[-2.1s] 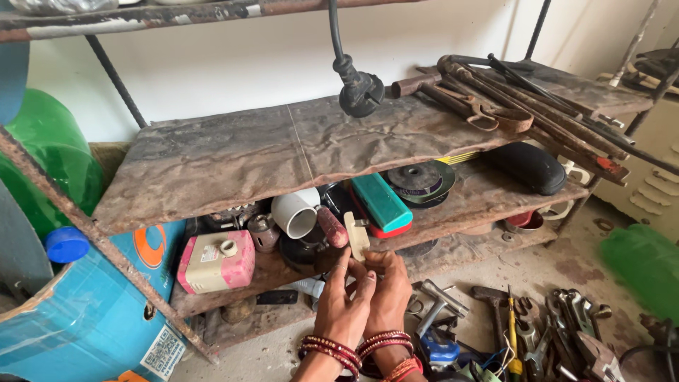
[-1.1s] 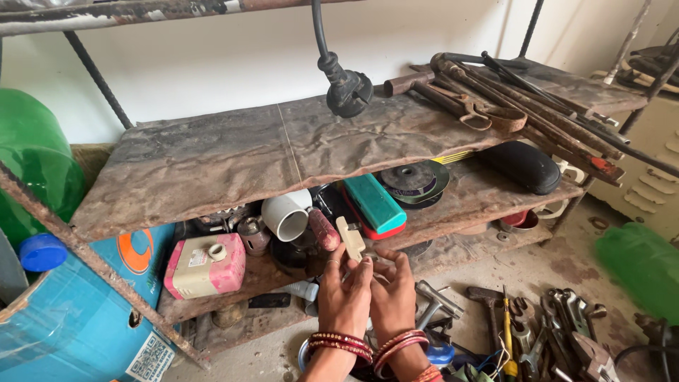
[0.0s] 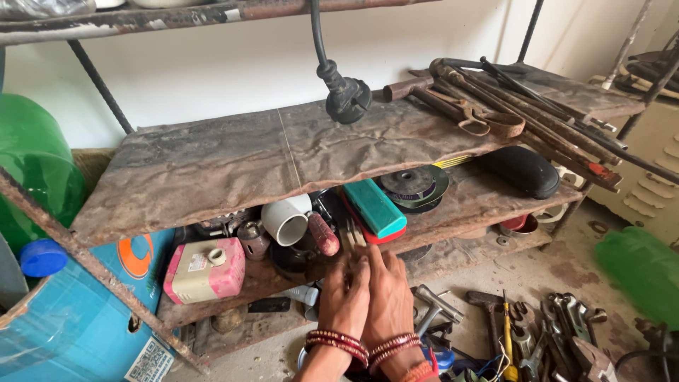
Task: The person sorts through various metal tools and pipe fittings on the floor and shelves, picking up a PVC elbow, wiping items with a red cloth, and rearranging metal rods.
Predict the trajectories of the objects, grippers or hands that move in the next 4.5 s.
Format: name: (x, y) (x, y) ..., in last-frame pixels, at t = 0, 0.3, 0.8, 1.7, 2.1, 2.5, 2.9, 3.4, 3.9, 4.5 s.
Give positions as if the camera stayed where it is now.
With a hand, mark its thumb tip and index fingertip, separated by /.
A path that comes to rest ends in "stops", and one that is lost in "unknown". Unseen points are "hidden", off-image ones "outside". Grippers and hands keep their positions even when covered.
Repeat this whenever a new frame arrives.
cream plastic electrical switch: (353, 238) (351, 240) (353, 237) (346, 220) (339, 215) stops
left hand: (364, 261)/(355, 249) (368, 260)/(355, 247) (359, 262)/(339, 242) (364, 248)/(346, 231) (364, 251)/(345, 231) (372, 261)/(348, 240) (418, 311)/(402, 287) outside outside outside
right hand: (353, 276)/(359, 245) (360, 266)/(365, 242) (375, 264)/(375, 253) (361, 248)/(356, 243) (364, 238)/(345, 235) (373, 247)/(353, 242) (421, 297)/(401, 288) outside outside outside

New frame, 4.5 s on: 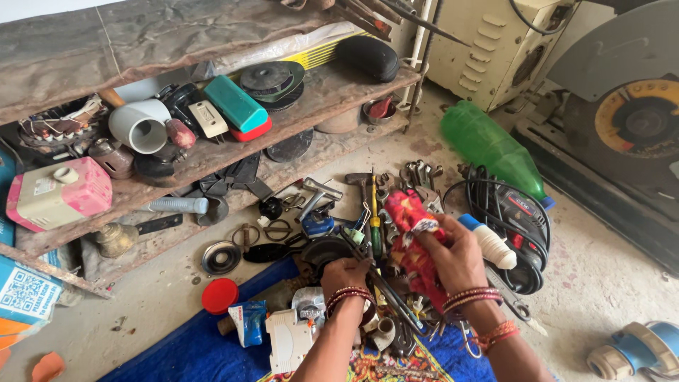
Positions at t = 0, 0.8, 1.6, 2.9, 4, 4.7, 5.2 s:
red patterned cloth: (414, 244) (376, 250) (384, 272) (424, 253) (433, 228) stops
thick dark metal rod: (387, 292) (352, 226) (367, 222) (382, 229) (385, 226) (384, 233) (385, 234)
left hand: (370, 260)/(361, 266) (327, 191)/(331, 200) (316, 197)/(320, 202) (359, 226)/(369, 220) (388, 228)/(367, 228) (381, 234)/(369, 235) (374, 229)/(364, 249)
right hand: (420, 233)/(423, 220) (376, 251)/(381, 241) (376, 282)/(381, 261) (420, 237)/(409, 238) (437, 210)/(427, 208) (432, 218)/(422, 218) (430, 218)/(420, 218)

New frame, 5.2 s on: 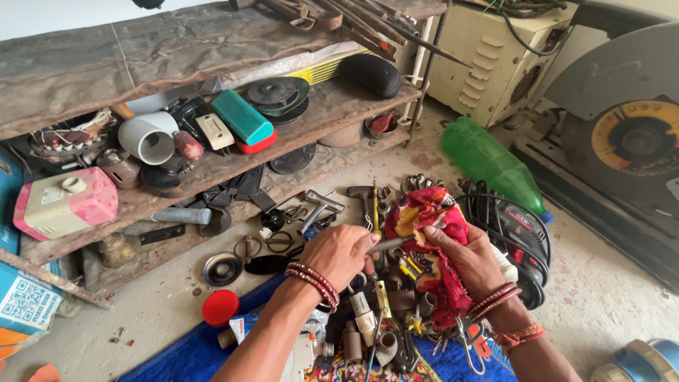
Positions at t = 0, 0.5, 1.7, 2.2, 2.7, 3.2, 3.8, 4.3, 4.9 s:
red patterned cloth: (433, 244) (423, 249) (420, 249) (416, 256) (417, 264) (415, 264) (414, 259) (410, 261) (400, 258)
thick dark metal rod: (387, 245) (378, 251) (377, 248) (376, 250) (378, 262) (377, 261) (378, 257) (374, 258) (381, 257)
left hand: (377, 240)/(367, 260) (383, 262)/(362, 241) (375, 262)/(366, 253) (350, 249)/(359, 247) (361, 275)/(367, 267) (354, 261)/(362, 265) (358, 262)/(362, 265) (361, 259)/(353, 245) (369, 277)/(358, 262)
right hand: (431, 230)/(421, 230) (422, 235)/(415, 233) (416, 235)/(411, 235) (412, 236)/(407, 241) (410, 245)/(404, 251) (406, 243)/(403, 252) (409, 240)/(404, 247) (405, 241)/(400, 246) (393, 240)/(390, 245)

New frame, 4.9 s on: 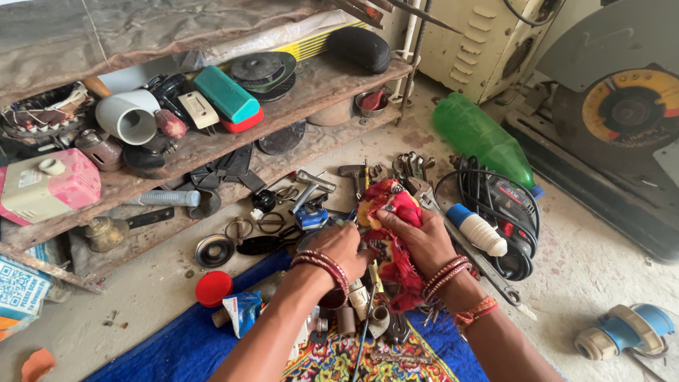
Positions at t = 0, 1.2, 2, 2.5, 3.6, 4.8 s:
red patterned cloth: (390, 236) (419, 282) (362, 263) (336, 204) hidden hidden
thick dark metal rod: (371, 236) hidden (339, 253) hidden (362, 76) hidden
thin blue metal rod: (364, 331) (369, 360) hidden hidden (380, 47) hidden
left hand: (360, 256)/(348, 242) (375, 327)/(358, 320) (330, 226)/(330, 226) (330, 215)/(343, 209) (374, 73)/(375, 58) outside
right hand: (383, 217)/(381, 223) (398, 257)/(416, 267) (366, 282)/(375, 264) (348, 241)/(348, 208) (427, 107)/(413, 124) outside

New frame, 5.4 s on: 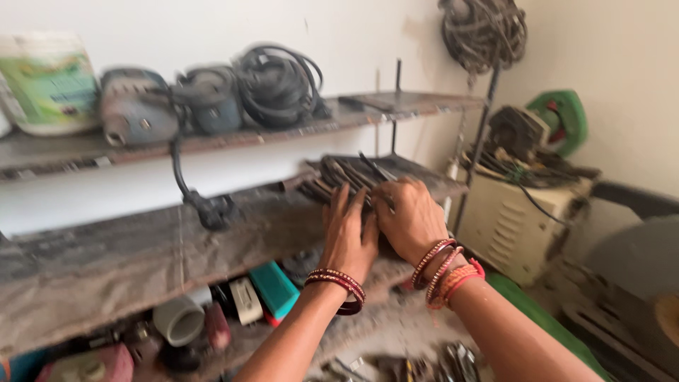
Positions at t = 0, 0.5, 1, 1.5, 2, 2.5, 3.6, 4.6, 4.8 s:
shiny silver rod: outside outside outside outside outside outside outside (480, 190) (433, 171)
left hand: (371, 218)/(361, 191) outside/(413, 364) outside outside outside outside outside (472, 217)/(475, 221) (436, 216)/(431, 200)
right hand: (380, 202)/(381, 194) outside outside outside outside outside outside/(547, 377) (497, 220)/(493, 217) (456, 196)/(451, 195)

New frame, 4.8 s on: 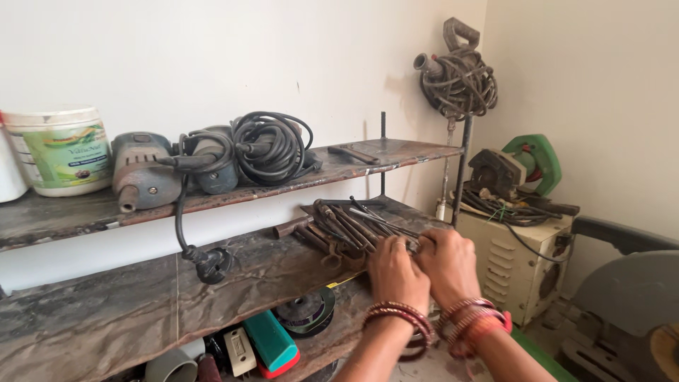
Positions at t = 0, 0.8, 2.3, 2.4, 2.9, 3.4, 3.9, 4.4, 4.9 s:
left hand: (408, 258)/(404, 242) (411, 272)/(418, 244) outside outside outside outside outside outside outside
right hand: (424, 239)/(421, 237) (424, 262)/(416, 243) outside outside outside outside outside outside outside

